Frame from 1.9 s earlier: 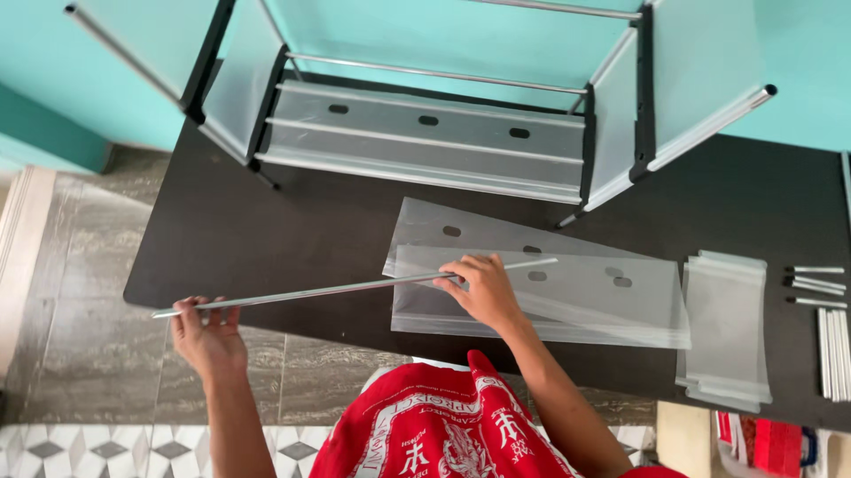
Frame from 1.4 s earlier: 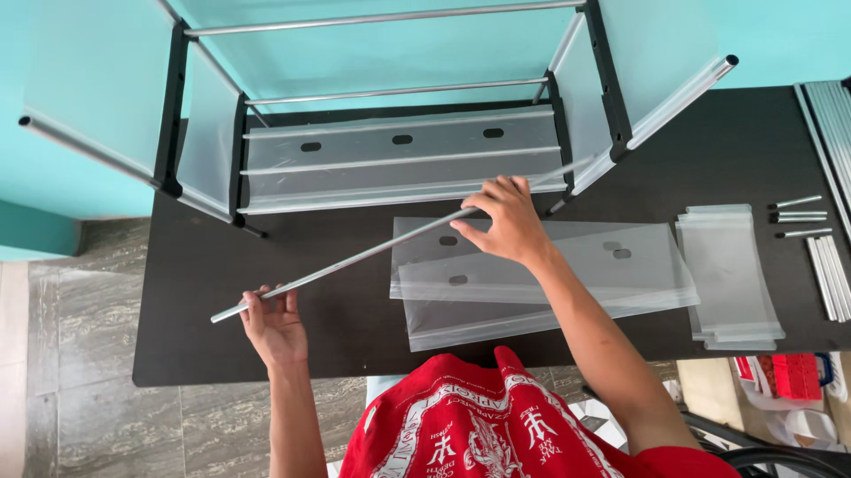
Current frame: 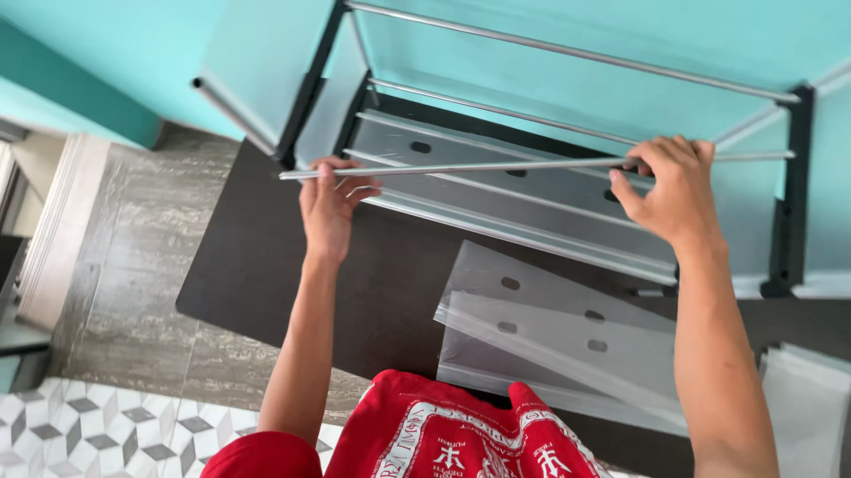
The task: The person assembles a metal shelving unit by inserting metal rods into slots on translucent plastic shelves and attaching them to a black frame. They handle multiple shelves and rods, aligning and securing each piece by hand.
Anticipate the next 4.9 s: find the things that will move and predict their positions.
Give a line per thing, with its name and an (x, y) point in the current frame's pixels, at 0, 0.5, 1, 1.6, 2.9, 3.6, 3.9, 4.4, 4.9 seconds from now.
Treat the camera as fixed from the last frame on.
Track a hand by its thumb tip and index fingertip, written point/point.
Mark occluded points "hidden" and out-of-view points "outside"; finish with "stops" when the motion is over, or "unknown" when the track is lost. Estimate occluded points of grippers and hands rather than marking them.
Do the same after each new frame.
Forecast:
long metal rod: (532, 165) (530, 183) (518, 160) (574, 165) (534, 176) (567, 137) (582, 136) (573, 126) (578, 111)
shelving unit with black frame and translucent panels: (525, 133) (525, 133) (509, 164) (557, 123) (558, 104) (579, 91) (588, 99) stops
left hand: (321, 167)/(341, 166) (351, 179)/(369, 189) (332, 177)/(296, 153) (322, 229)/(308, 217) (602, 155)/(593, 149) (637, 121)/(626, 117) (661, 129)/(653, 129) (687, 119)/(668, 115) (694, 116)/(693, 104)
right hand: (606, 175)/(624, 170) (386, 190)/(369, 170) (394, 182)/(374, 171) (414, 202)/(399, 189) (745, 202)/(815, 200) (779, 218)/(822, 155) (795, 230)/(838, 161) (795, 231)/(844, 164) (790, 236)/(843, 164)

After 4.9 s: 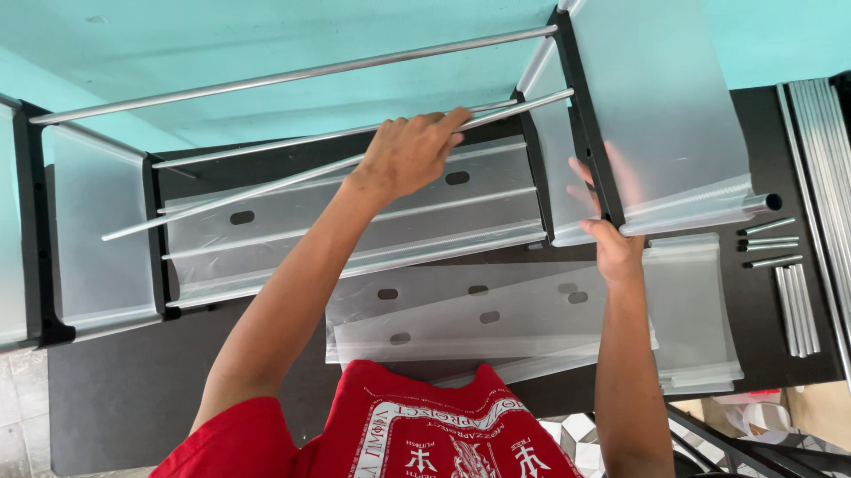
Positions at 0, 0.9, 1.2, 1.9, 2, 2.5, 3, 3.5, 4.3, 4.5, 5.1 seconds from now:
long metal rod: (343, 163) (310, 120) (309, 128) (321, 139) (321, 139) (349, 126) (324, 144) (298, 144) (327, 144) (326, 152) (337, 165)
shelving unit with black frame and translucent panels: (339, 159) (338, 147) (334, 146) (311, 176) (311, 176) (324, 165) (334, 163) (324, 161) (338, 167) stops
left hand: (464, 135)/(463, 121) (485, 101)/(488, 105) (487, 99)/(482, 121) (213, 209)/(201, 208) (183, 244)/(167, 244) (157, 225)/(91, 214) (142, 214)/(143, 210) (126, 210)/(127, 200) (134, 213)/(123, 204) stops
right hand: (592, 229)/(608, 148) (592, 237)/(603, 148) (591, 239)/(602, 149) (556, 260)/(585, 256) (476, 258)/(488, 250) (194, 157)/(187, 133) (159, 176)/(180, 168) (135, 172)/(167, 165) (170, 144)/(163, 133) (172, 154)/(168, 144) (192, 187)/(192, 177)

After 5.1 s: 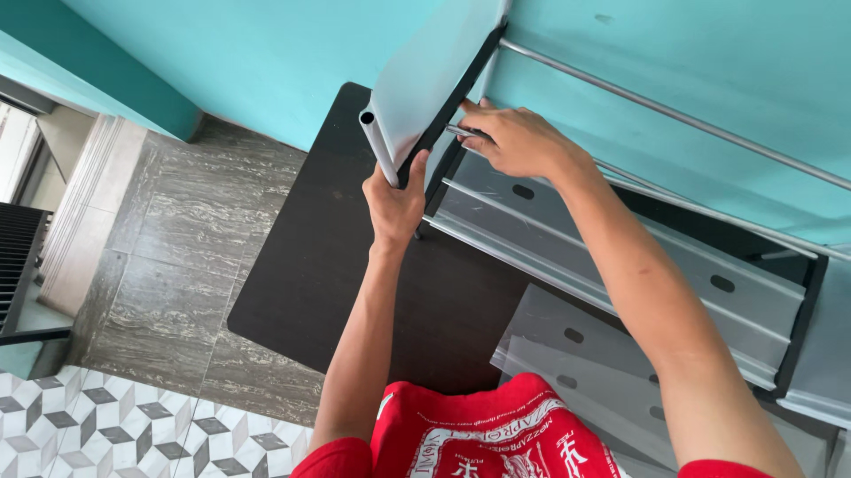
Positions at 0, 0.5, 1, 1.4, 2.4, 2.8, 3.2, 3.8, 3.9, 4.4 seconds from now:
long metal rod: (665, 195) (666, 194) (668, 217) (682, 205) (667, 202) (668, 216) (679, 221) (687, 220) (690, 222) (701, 220)
shelving unit with black frame and translucent panels: (638, 194) (638, 197) (640, 207) (645, 205) (634, 200) (637, 206) (641, 213) (646, 216) (648, 219) (652, 223)
right hand: (469, 147)/(466, 136) (477, 131)/(462, 110) (470, 151)/(457, 126) (480, 127)/(470, 111) (478, 135)/(443, 106) (478, 145)/(445, 110) (484, 134)/(478, 89) (493, 124)/(480, 92) (499, 126)/(479, 91) (499, 119)/(488, 82)

